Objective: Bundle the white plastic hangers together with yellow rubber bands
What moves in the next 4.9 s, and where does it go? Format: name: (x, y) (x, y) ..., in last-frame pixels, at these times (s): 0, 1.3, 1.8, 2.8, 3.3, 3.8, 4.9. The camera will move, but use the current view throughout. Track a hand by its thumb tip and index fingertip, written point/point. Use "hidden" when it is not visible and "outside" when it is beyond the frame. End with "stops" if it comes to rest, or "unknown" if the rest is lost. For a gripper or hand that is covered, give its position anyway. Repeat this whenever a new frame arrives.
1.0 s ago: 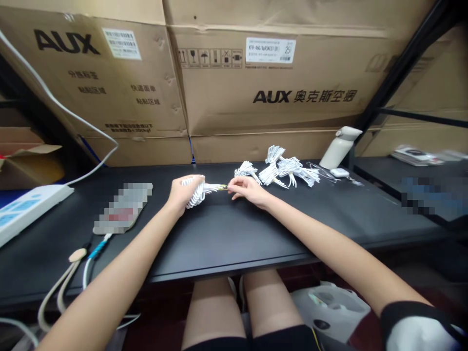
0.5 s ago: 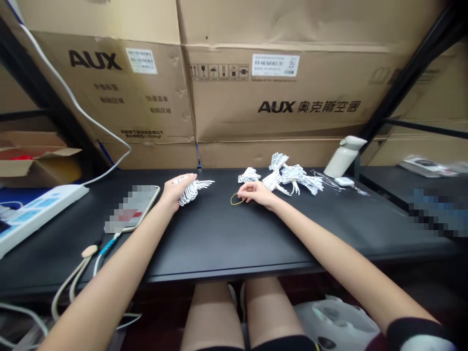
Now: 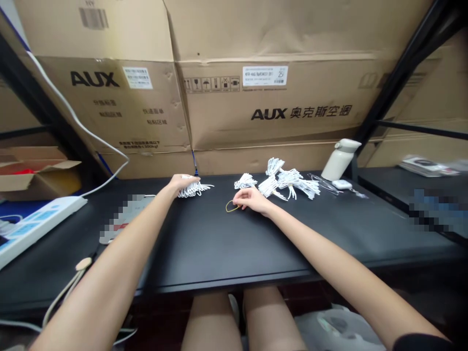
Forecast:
bunch of white plastic hangers: (192, 188) (195, 187) (190, 187) (180, 187) stops
yellow rubber band: (232, 206) (231, 207) (247, 211) (277, 217) (277, 217) (277, 217) hidden
bunch of white plastic hangers: (246, 181) (246, 181) (246, 181) (244, 182) (234, 183) (219, 198) (221, 201)
left hand: (202, 180)/(197, 181) (207, 187)/(200, 175) (206, 191)/(206, 184) (202, 187)/(204, 183) (214, 187)/(213, 186) (226, 207)/(228, 200) (223, 207)/(224, 194)
right hand: (232, 203)/(234, 203) (231, 204)/(234, 204) (249, 208)/(249, 207) (253, 185)/(253, 181) (239, 188)/(233, 178) (227, 210)/(219, 182) (227, 200)/(231, 204)

